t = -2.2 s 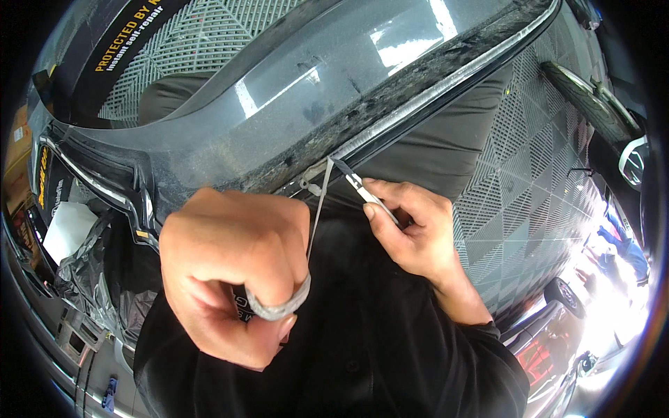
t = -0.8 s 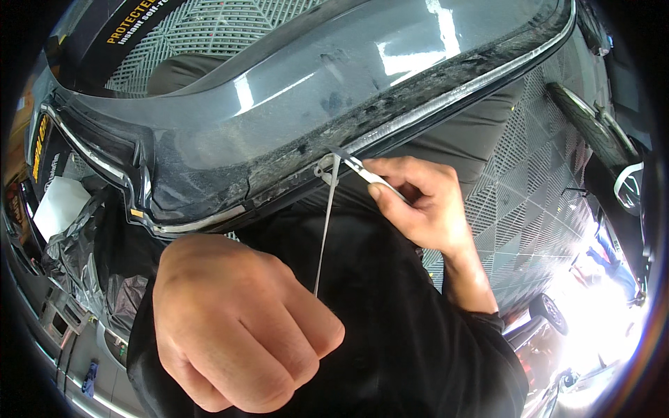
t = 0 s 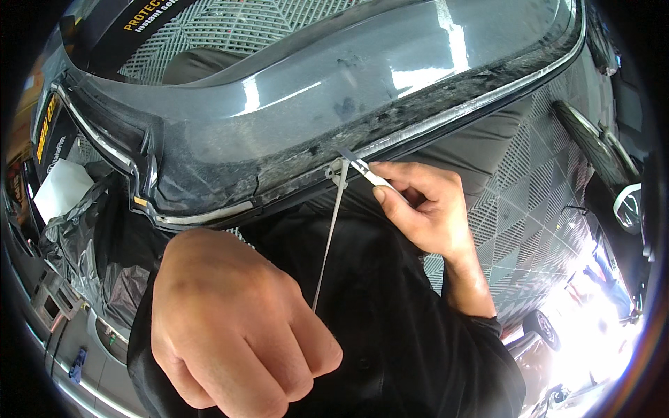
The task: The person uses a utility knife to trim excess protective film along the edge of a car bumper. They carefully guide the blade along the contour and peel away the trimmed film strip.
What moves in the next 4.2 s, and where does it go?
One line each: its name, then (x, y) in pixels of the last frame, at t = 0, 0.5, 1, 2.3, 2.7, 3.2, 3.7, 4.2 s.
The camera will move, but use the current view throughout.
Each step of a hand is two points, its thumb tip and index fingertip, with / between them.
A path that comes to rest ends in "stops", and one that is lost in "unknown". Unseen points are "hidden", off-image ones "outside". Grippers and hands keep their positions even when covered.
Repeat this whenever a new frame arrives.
silver utility knife: (373, 178) (373, 179) (375, 185) (370, 182) (372, 185) (367, 185) (373, 189) (398, 172)
gray strip of film: (329, 238) (320, 244) (306, 252) (295, 252) (292, 254) (292, 257) (287, 259) (279, 251)
left hand: (265, 411)/(237, 388) (246, 417)/(219, 385) outside/(201, 395) (175, 407)/(193, 404) (164, 397)/(189, 404) (160, 389)/(191, 406) (157, 388)/(178, 404) (195, 387)/(211, 398)
right hand: (383, 191)/(378, 165) (386, 194)/(378, 173) (383, 196)/(375, 175) (386, 195)/(372, 174) (384, 196)/(373, 177) (379, 195)/(369, 175) (381, 199)/(372, 178) (404, 189)/(400, 164)

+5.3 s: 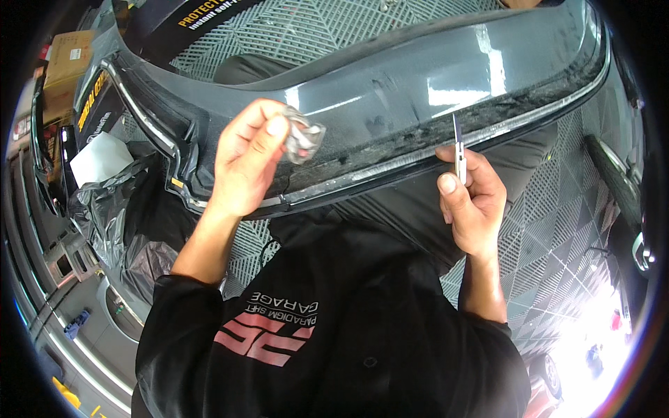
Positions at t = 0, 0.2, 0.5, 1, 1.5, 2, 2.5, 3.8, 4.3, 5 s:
silver utility knife: (460, 157) (452, 133) (432, 84) (571, 55) (452, 33) (546, 81) (600, 102) hidden hidden hidden
gray strip of film: (302, 138) (372, 120) (416, 53) (539, 58) (382, 21) hidden hidden outside stops
dark gray car bumper: (350, 120) (350, 120) (350, 120) (350, 120) (350, 120) (350, 120) (350, 120) (512, 61) stops
left hand: (278, 121)/(300, 122) (320, 129)/(360, 103) (317, 127)/(399, 65) (255, 45)/(310, 32) (378, 7)/(400, 10) outside outside (542, 23)/(530, 2) (543, 23)/(532, 2) (533, 19)/(529, 2)
right hand: (432, 180)/(439, 148) (392, 161)/(425, 114) (385, 98)/(415, 49) (532, 52)/(527, 36) (423, 60)/(436, 24) (552, 88)/(534, 77) (601, 113)/(600, 103) unknown

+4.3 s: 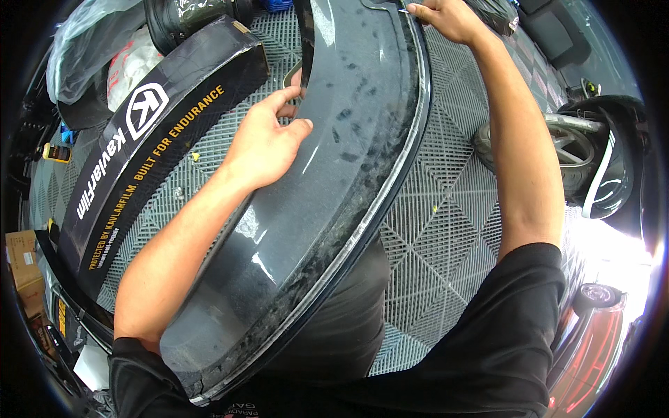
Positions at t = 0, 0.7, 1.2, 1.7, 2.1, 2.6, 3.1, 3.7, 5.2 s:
silver utility knife: (410, 11) (412, 24) (419, 35) (412, 13) (410, 15) (413, 27) (421, 44) (423, 64) (418, 80)
dark gray car bumper: (296, 212) (298, 214) (298, 214) (298, 211) (297, 211) (295, 212) (295, 216) (290, 222) (282, 238)
right hand: (413, 9)/(425, 20) (410, 23)/(422, 34) (416, 32)/(432, 38) (419, 12)/(431, 15) (418, 16)/(432, 17) (420, 27)/(433, 28) (422, 44)/(434, 47) (426, 64)/(436, 66) (421, 79)/(434, 82)

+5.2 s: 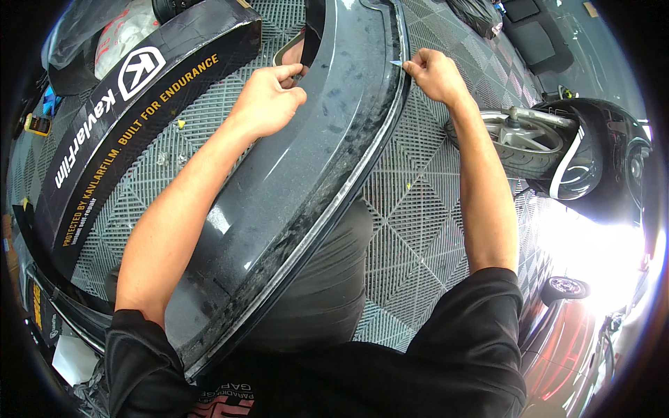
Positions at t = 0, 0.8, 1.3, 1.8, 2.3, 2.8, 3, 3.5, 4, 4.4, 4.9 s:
silver utility knife: (401, 65) (400, 94) (404, 88) (398, 113) (398, 108) (398, 103) (392, 121) (397, 110) (390, 123) (385, 129) (385, 129)
dark gray car bumper: (272, 193) (269, 200) (268, 200) (267, 205) (267, 205) (267, 205) (266, 207) stops
right hand: (404, 64)/(416, 68) (403, 96)/(413, 101) (406, 90)/(416, 98) (402, 116)/(412, 122) (400, 109)/(410, 117) (400, 105)/(412, 114) (394, 124)/(403, 131) (402, 111)/(412, 119) (396, 124)/(404, 132) (391, 128)/(401, 136) (392, 129)/(403, 137)

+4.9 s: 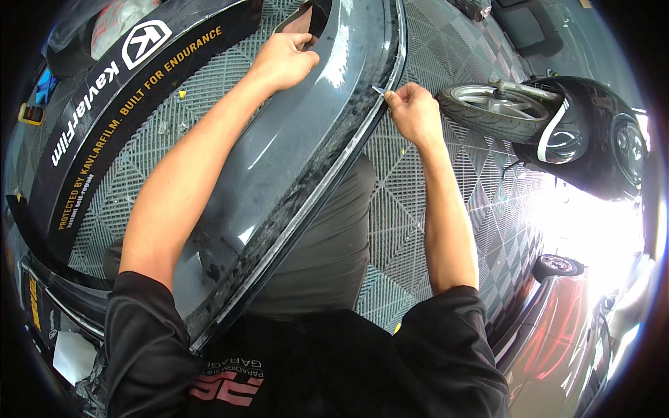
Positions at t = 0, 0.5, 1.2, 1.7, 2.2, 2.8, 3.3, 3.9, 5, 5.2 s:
silver utility knife: (383, 93) (381, 98) (384, 100) (378, 115) (375, 120) hidden hidden hidden hidden hidden
dark gray car bumper: (268, 170) (268, 171) (268, 173) (270, 178) (271, 179) (281, 187) (295, 150) (290, 145) (289, 178) (269, 176)
left hand: (311, 58)/(310, 41) (312, 60)/(309, 41) (314, 60)/(310, 42) (315, 60)/(314, 43) (317, 61)/(313, 43) (369, 142)/(358, 103) (356, 175)/(358, 118) (357, 174)/(360, 114) (371, 136)/(354, 127) (340, 178)/(335, 153)
right hand: (390, 92)/(399, 101) (386, 100)/(395, 108) (387, 100)/(396, 109) (383, 115)/(393, 123) (384, 120)/(392, 128) (402, 87)/(388, 97) (392, 87)/(377, 88) (395, 87)/(380, 86) (396, 88)/(384, 86) (400, 89)/(385, 88)

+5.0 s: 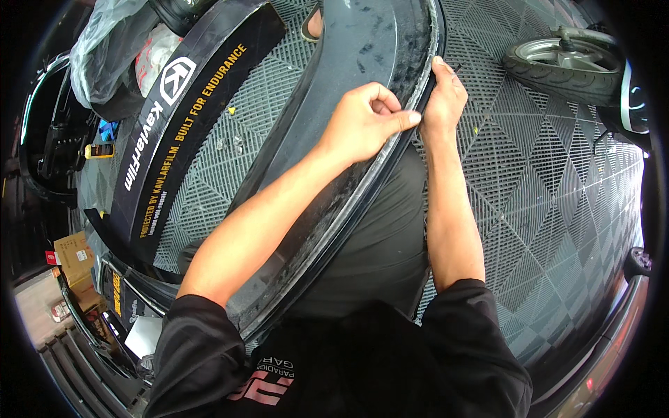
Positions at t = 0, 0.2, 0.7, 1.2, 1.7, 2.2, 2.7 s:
silver utility knife: hidden hidden (422, 125) (412, 133) (412, 130) (409, 144) (406, 131)
dark gray car bumper: (319, 183) (301, 183) (305, 200) stops
left hand: (415, 120)/(396, 112) (381, 175)/(375, 147) (372, 155)/(374, 134) (398, 118)/(396, 120) (396, 117)/(396, 120) (393, 130)/(392, 129) (393, 121)/(391, 121)
right hand: (439, 57)/(426, 58) (442, 57)/(427, 59) (425, 135)/(426, 127) (417, 140)/(419, 132) (415, 136)/(413, 125) (410, 146)/(408, 137) (411, 137)/(407, 128)

